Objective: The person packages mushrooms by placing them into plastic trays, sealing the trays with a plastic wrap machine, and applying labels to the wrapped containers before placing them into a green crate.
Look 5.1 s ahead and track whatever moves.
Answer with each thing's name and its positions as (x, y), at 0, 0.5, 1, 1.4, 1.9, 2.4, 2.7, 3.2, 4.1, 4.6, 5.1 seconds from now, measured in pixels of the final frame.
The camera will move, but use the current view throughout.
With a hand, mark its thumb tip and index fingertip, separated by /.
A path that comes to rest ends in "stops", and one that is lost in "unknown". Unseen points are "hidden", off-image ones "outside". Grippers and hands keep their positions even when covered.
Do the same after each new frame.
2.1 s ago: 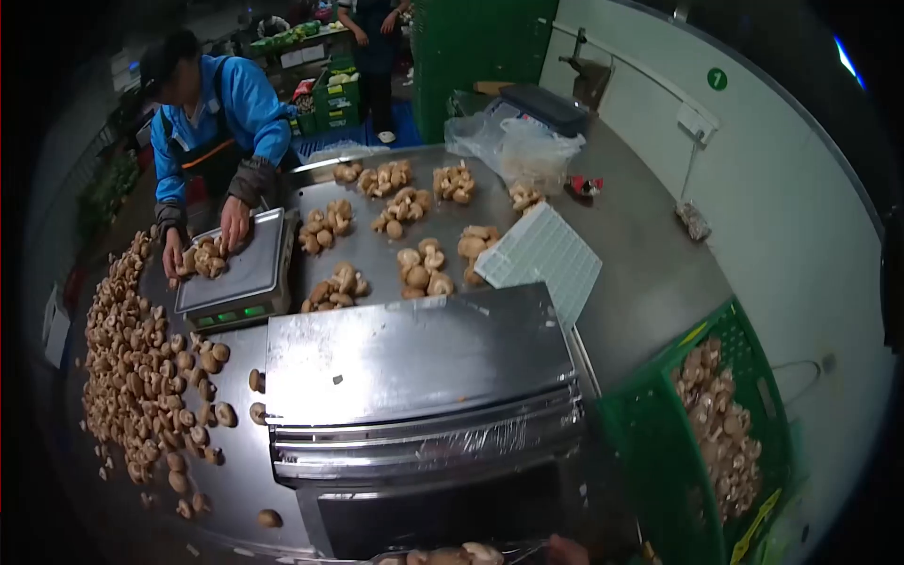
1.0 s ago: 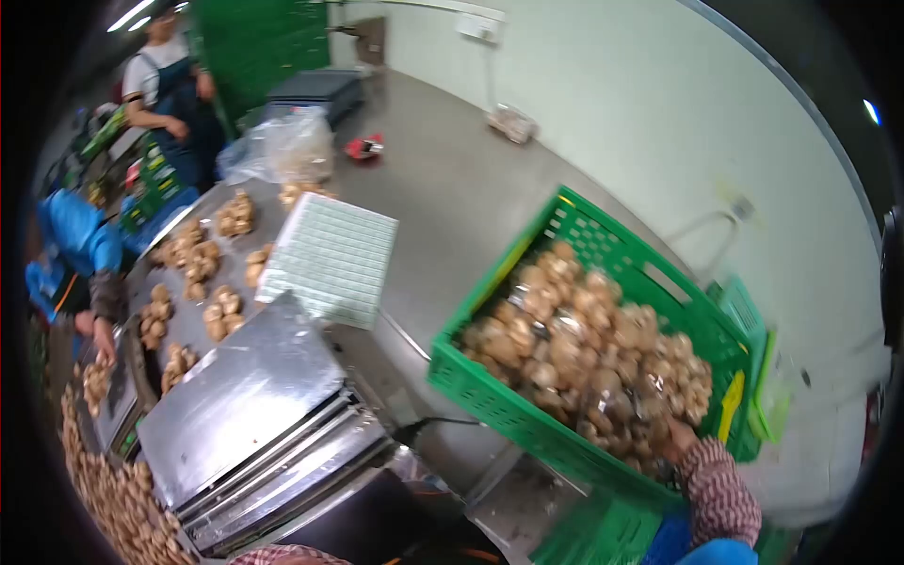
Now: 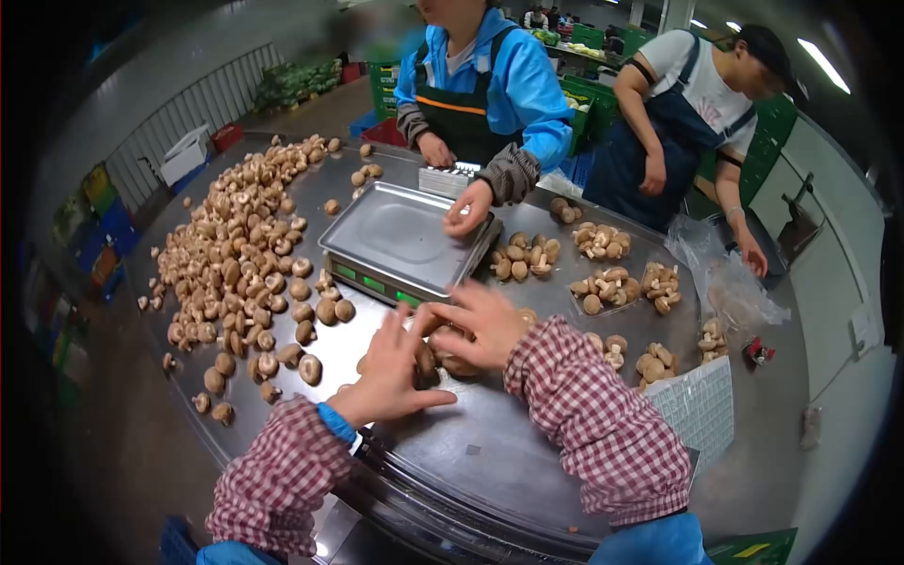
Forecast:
clear tray of mushrooms: (435, 356) (573, 484) (565, 483) (565, 483) (547, 503) outside outside outside hidden hidden hidden
clear plastic wrap film: hidden outside outside (632, 498) (551, 503) outside outside hidden hidden hidden hidden
left hand: (449, 396)/(428, 310) (529, 534)/(563, 482) (404, 536)/(390, 534) (511, 391)/(551, 406) (522, 456)/(509, 480) (390, 553)/(396, 561) (358, 535)/(364, 553) outside outside outside (292, 558)/(275, 530)
right hand: (444, 338)/(439, 297) (602, 525)/(657, 486) outside (777, 458)/(775, 445) (617, 483)/(598, 485) outside outside outside unknown

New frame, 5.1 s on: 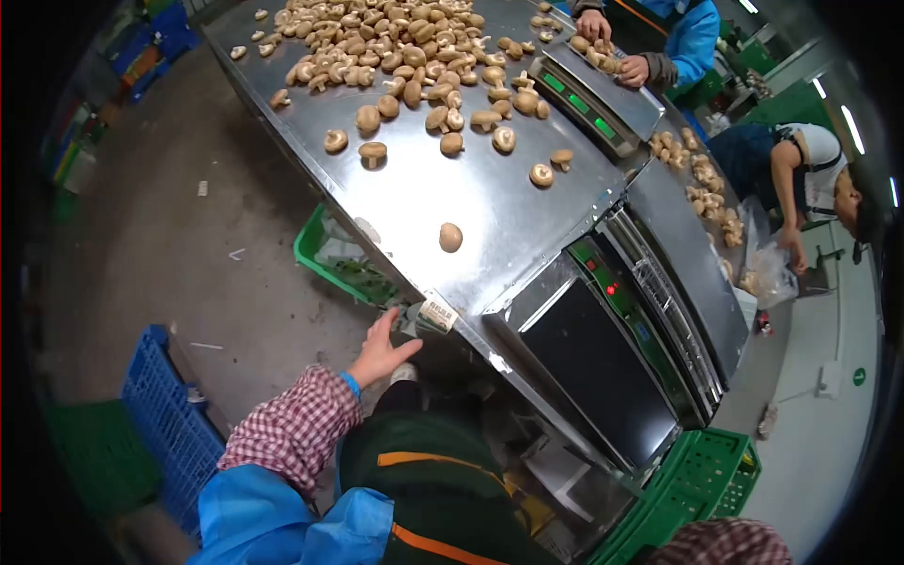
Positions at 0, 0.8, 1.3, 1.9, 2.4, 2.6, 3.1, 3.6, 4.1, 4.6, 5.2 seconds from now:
strip of product labels: (410, 321) (562, 501) (634, 502) (613, 483) (618, 538) (606, 509) (581, 517) (612, 536) (627, 509) (605, 518) (604, 522)
green and white product label: hidden hidden hidden (733, 467) (715, 464) stops
green and white product label: hidden hidden hidden hidden hidden hidden (729, 557) (672, 545) stops
left hand: (417, 344)/(392, 309) (660, 540)/(660, 536) (746, 516)/(752, 502) (721, 508)/(720, 491) (706, 539)/(704, 533) (725, 524)/(719, 519) (691, 554)/(683, 549) (718, 561)/(721, 558) (733, 543)/(739, 538) (719, 545)/(714, 545) (708, 551)/(713, 527)

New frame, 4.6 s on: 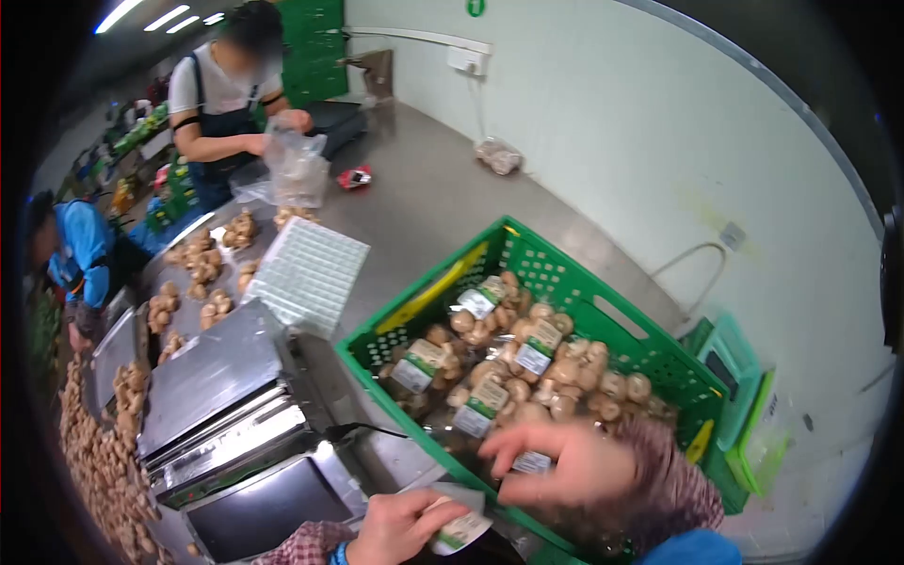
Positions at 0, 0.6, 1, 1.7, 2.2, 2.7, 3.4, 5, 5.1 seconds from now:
sheet of small green stickers: (308, 274) (308, 274) (308, 274) (308, 274) (308, 274) (308, 274) (308, 274) (283, 286) (297, 296)
strip of product labels: (455, 520) (460, 516) (504, 558) outside outside outside outside hidden hidden
green and white product label: hidden hidden hidden hidden (628, 420) (614, 406) (614, 406) hidden hidden
left hand: (456, 507)/(457, 509) (445, 539)/(434, 483) outside/(488, 557) outside outside/(542, 560) outside/(596, 532) outside/(451, 560) outside (123, 473)/(104, 460)
right hand: (511, 488)/(494, 461) (576, 355)/(583, 333) (556, 549)/(549, 533) outside (630, 415)/(654, 363) (661, 432)/(663, 412) (637, 508)/(637, 494) (271, 256)/(258, 250) (274, 257)/(265, 252)

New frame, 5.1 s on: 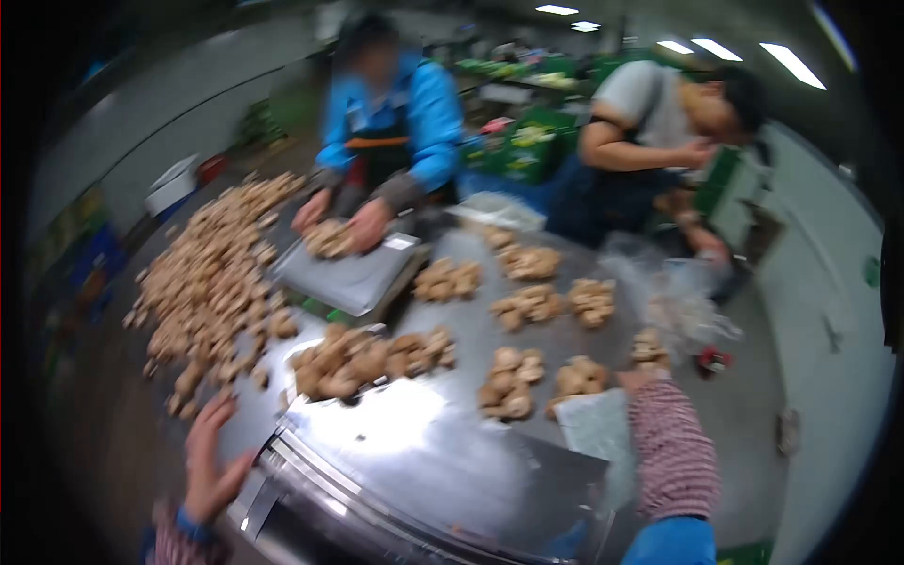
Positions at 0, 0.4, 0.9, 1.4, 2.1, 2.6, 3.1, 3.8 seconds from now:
clear tray of mushrooms: (339, 363) (359, 359) (408, 443) stops
sheet of small green stickers: (596, 431) (659, 411) outside outside outside outside hidden outside
left hand: (244, 458)/(223, 411) (351, 400)/(350, 328) outside/(364, 473) unknown
right hand: (623, 393)/(615, 372) (713, 397)/(711, 385) unknown

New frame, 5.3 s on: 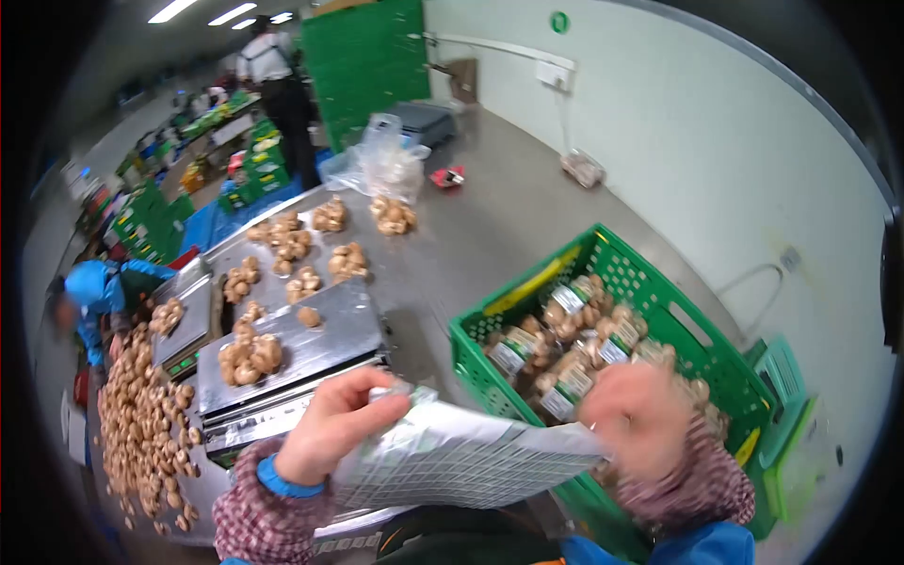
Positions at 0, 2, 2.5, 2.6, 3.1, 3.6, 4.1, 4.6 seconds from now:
sheet of small green stickers: (459, 459) (516, 441) (536, 449) (538, 444) (551, 470) (534, 490) (515, 526) (528, 506)
left hand: (399, 403)/(404, 397) (442, 388)/(444, 400) (431, 381)/(434, 396) (405, 354)/(414, 373) (526, 455)/(566, 371) (493, 481)/(523, 442) (524, 514)/(549, 486) (571, 489)/(584, 465)
right hand: (589, 420)/(586, 405) (637, 307)/(638, 283) (653, 357)/(661, 342) (663, 335)/(680, 313) (571, 451)/(571, 398) (588, 476)/(587, 452) (577, 508)/(574, 449) (614, 484)/(608, 468)

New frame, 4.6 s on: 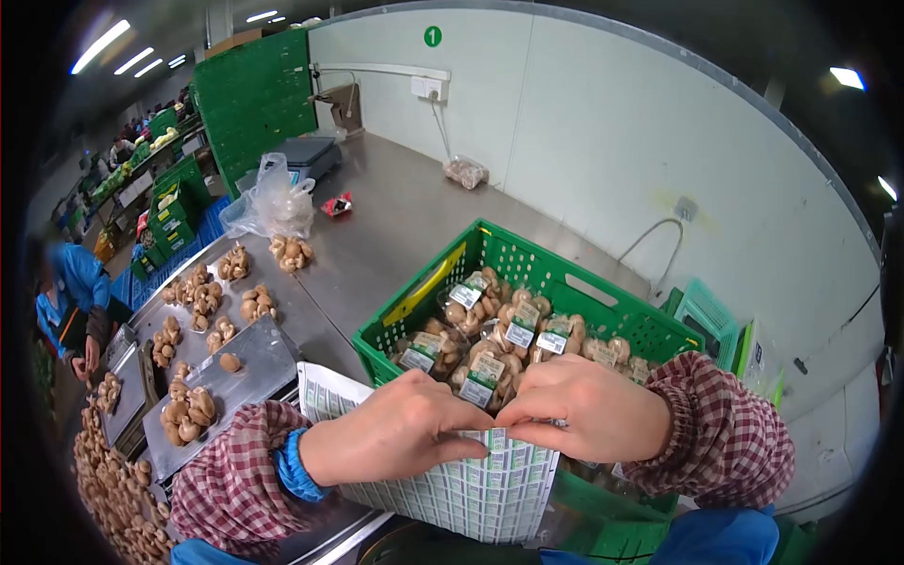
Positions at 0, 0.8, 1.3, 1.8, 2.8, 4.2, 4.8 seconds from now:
sheet of small green stickers: (445, 477) (481, 443) (530, 435) (519, 454) (329, 269) (258, 315) (258, 315)
single brown mushroom: hidden hidden hidden hidden hidden (210, 364) (201, 403)
single brown mushroom: (230, 363) (230, 363) (230, 363) (230, 363) (230, 363) (230, 363) (215, 353)
left hand: (480, 453)/(486, 428) (424, 410)/(429, 396) (516, 411)/(527, 397) (540, 418)/(548, 404) (242, 276)/(244, 275) (188, 432)/(162, 387) (202, 355)/(197, 353)
right hand: (521, 439)/(511, 426) (614, 361)/(618, 360) (656, 369)/(658, 352) (646, 365)/(647, 352) (627, 439)/(634, 420) (223, 362)/(221, 356) (195, 408)/(185, 391)

